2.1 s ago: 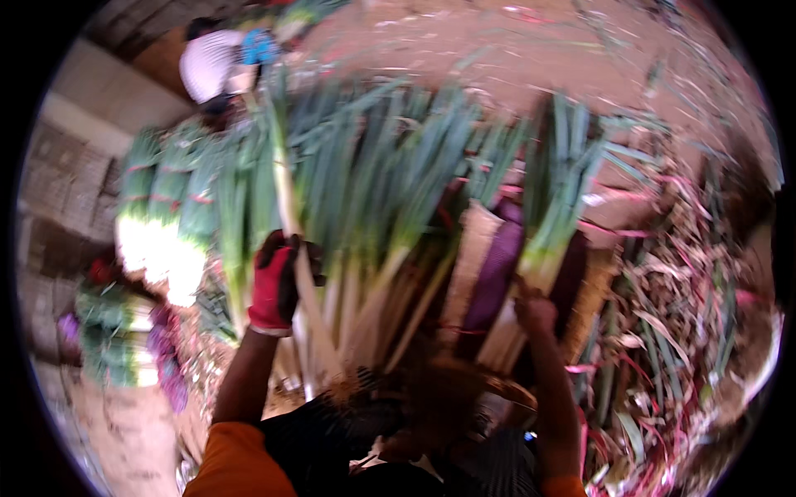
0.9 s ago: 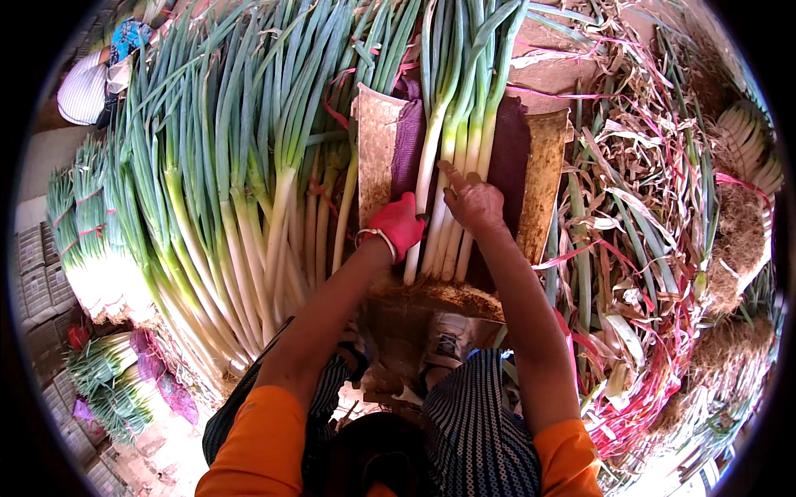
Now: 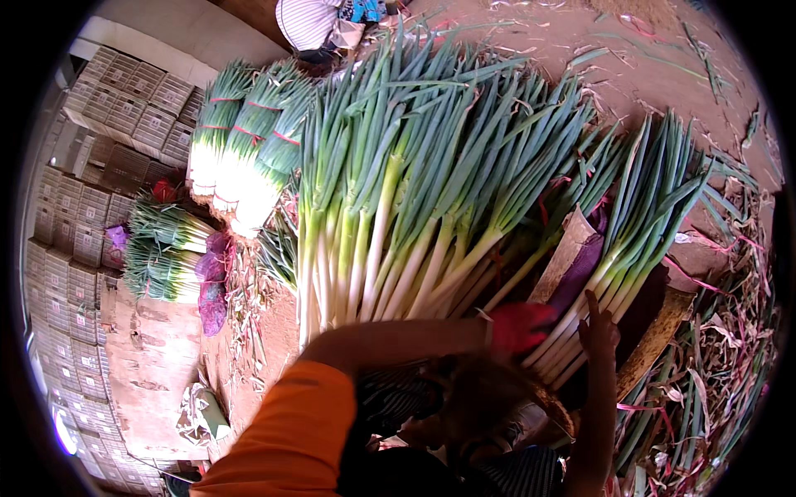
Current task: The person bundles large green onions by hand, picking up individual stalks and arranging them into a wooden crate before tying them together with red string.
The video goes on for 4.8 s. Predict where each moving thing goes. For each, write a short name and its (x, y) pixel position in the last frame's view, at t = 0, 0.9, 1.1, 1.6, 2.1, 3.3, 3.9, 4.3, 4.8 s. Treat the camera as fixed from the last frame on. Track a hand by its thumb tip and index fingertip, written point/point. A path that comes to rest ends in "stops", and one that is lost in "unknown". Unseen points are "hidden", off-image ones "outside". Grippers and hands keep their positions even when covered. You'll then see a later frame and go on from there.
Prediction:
large green onion: (392, 178) (385, 168) (399, 139) (569, 106) (609, 248) stops
left hand: (543, 338)/(550, 318) (376, 219)/(361, 209) (387, 179)/(382, 179) (568, 183)/(571, 178) (561, 318)/(553, 303) (550, 329)/(549, 322) (462, 279)/(458, 269) (427, 287)/(419, 280) (432, 284)/(419, 261)
right hand: (582, 325)/(591, 291) (583, 323)/(592, 290) (586, 322)/(594, 290) (586, 324)/(594, 292) (585, 323)/(591, 292) (578, 329)/(579, 296) (580, 322)/(580, 294) (577, 334)/(579, 315) (570, 319)/(574, 285)

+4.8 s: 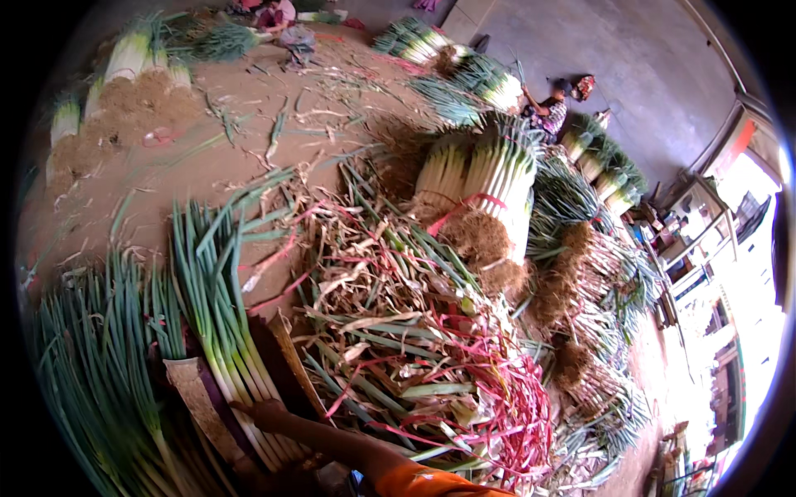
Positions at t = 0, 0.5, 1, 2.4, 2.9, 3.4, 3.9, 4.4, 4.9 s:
large green onion: (162, 441) (162, 441) (162, 441) (162, 441) (162, 441) (162, 441) (162, 441) (162, 441) (133, 399)
left hand: outside outside outside outside outside outside outside outside (171, 484)/(167, 486)

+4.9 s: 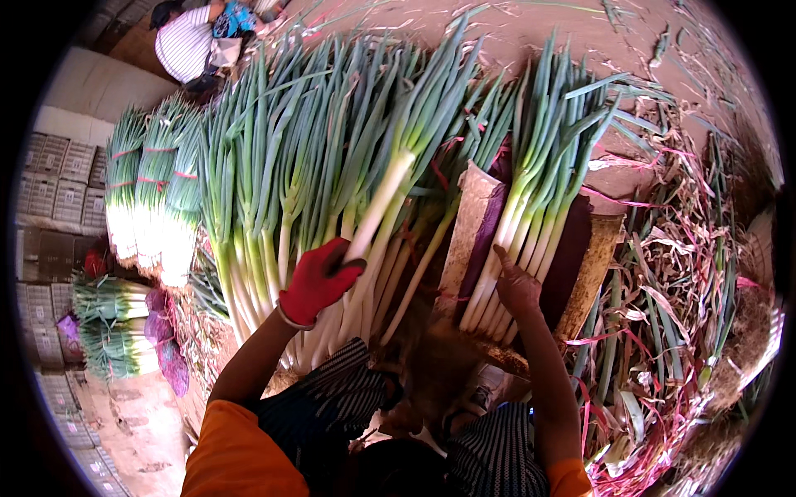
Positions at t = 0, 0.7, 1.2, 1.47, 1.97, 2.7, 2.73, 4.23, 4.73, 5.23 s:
large green onion: (398, 169) (514, 188) (508, 184) stops
large green onion: hidden (397, 204) (397, 204) (397, 204) (397, 204) (393, 203) (396, 201) (494, 177) stops
left hand: (359, 268)/(352, 265) (493, 257)/(481, 249) (477, 274)/(467, 265) (481, 274)/(468, 268) (480, 285)/(472, 277) (373, 275)/(357, 267) (373, 276)/(358, 267) (475, 268)/(463, 256) (474, 283)/(468, 267) (347, 279)/(330, 275)
right hand: (506, 276)/(497, 246) (506, 277)/(499, 247) (505, 278)/(496, 247) (505, 277)/(496, 248) (504, 280)/(488, 247) (501, 278)/(487, 245) (501, 278)/(488, 246) (503, 279)/(489, 246) (492, 286)/(477, 254) (492, 286)/(478, 254)

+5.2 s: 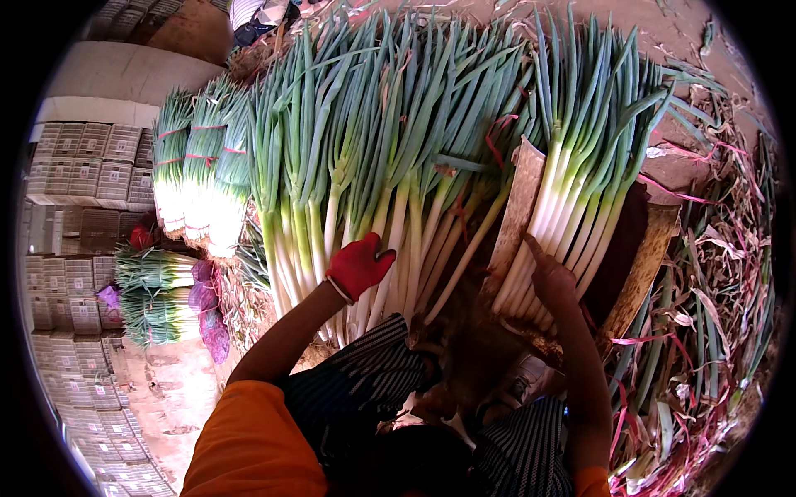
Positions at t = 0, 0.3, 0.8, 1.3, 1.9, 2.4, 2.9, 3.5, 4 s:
large green onion: (402, 193) (401, 192) (398, 100) (537, 164) (541, 162) (543, 161) stops
left hand: (394, 252)/(376, 248) (404, 254)/(385, 243) (374, 178)/(375, 180) (529, 224)/(514, 217) (522, 225)/(516, 208) (524, 240)/(520, 215) (501, 251)/(501, 234) (386, 274)/(367, 262) (389, 270)/(374, 258)
right hand: (543, 272)/(531, 236) (542, 272)/(532, 237) (540, 270)/(529, 237) (536, 273)/(527, 237) (539, 271)/(531, 235) (532, 271)/(532, 243) (509, 282)/(511, 266) (499, 277)/(504, 271) (500, 277)/(504, 272)

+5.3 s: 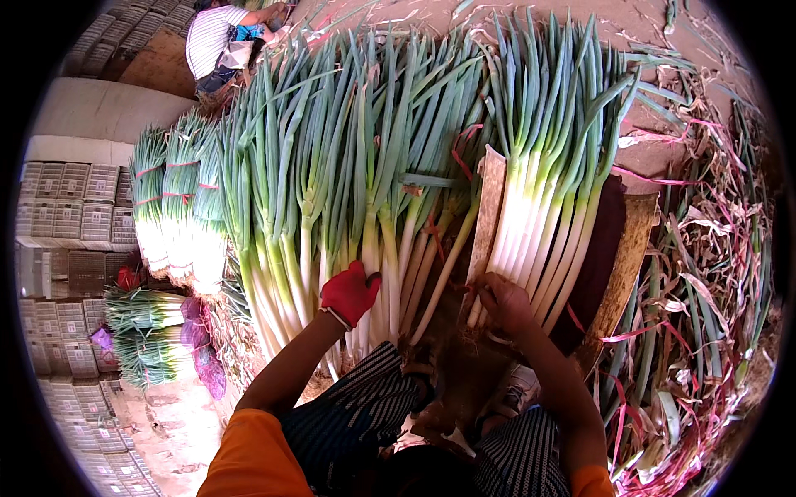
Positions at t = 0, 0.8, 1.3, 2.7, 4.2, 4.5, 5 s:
large green onion: (369, 227) (373, 224) (388, 194) (505, 165) stops
large green onion: hidden hidden hidden hidden (272, 249) (277, 250) (314, 202)
left hand: (376, 278)/(357, 276) (381, 278)/(362, 275) (389, 267)/(374, 274) (490, 232)/(485, 217) (264, 255)/(259, 248) (293, 269)/(277, 268) (322, 230)/(319, 230)
right hand: (481, 291)/(484, 285) (480, 290)/(484, 285) (482, 291)/(484, 285) (475, 287)/(483, 289) (488, 289)/(490, 296) (497, 281)/(499, 291) (499, 268)/(492, 268)

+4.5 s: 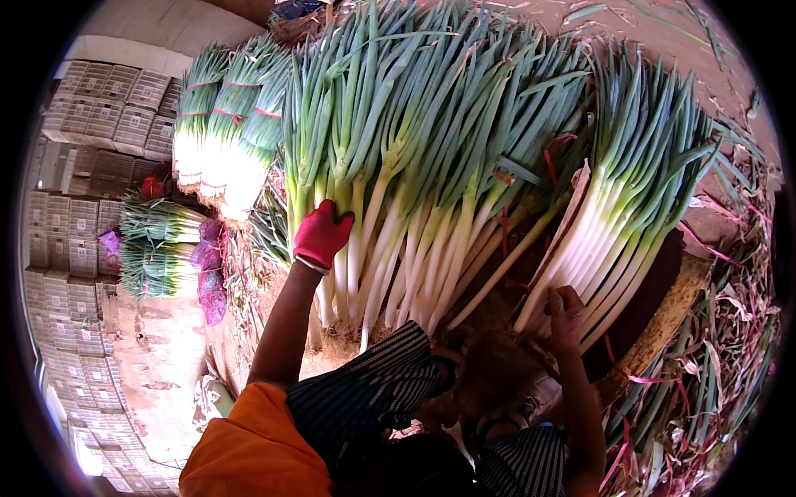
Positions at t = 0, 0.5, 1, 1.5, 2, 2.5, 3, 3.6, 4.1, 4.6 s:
large green onion: (338, 193) (419, 154) (642, 290) (676, 267) (645, 278) (645, 278) (684, 274) (654, 267) (642, 277) (642, 272)
left hand: (350, 217)/(333, 211) (421, 187)/(415, 186) (558, 352)/(570, 327) (597, 360)/(595, 354) (582, 359)/(574, 346) (587, 360)/(575, 346) (614, 346)/(610, 326) (600, 352)/(595, 344) (583, 359)/(576, 350) (585, 360)/(579, 354)
right hand: (552, 291)/(550, 301) (568, 281)/(561, 278) (661, 259)/(666, 240) (689, 225)/(705, 226) (644, 274)/(656, 267) (632, 285)/(655, 280) (677, 272)/(679, 272) (644, 272)/(652, 279) (637, 283)/(654, 276) (643, 278)/(651, 274)

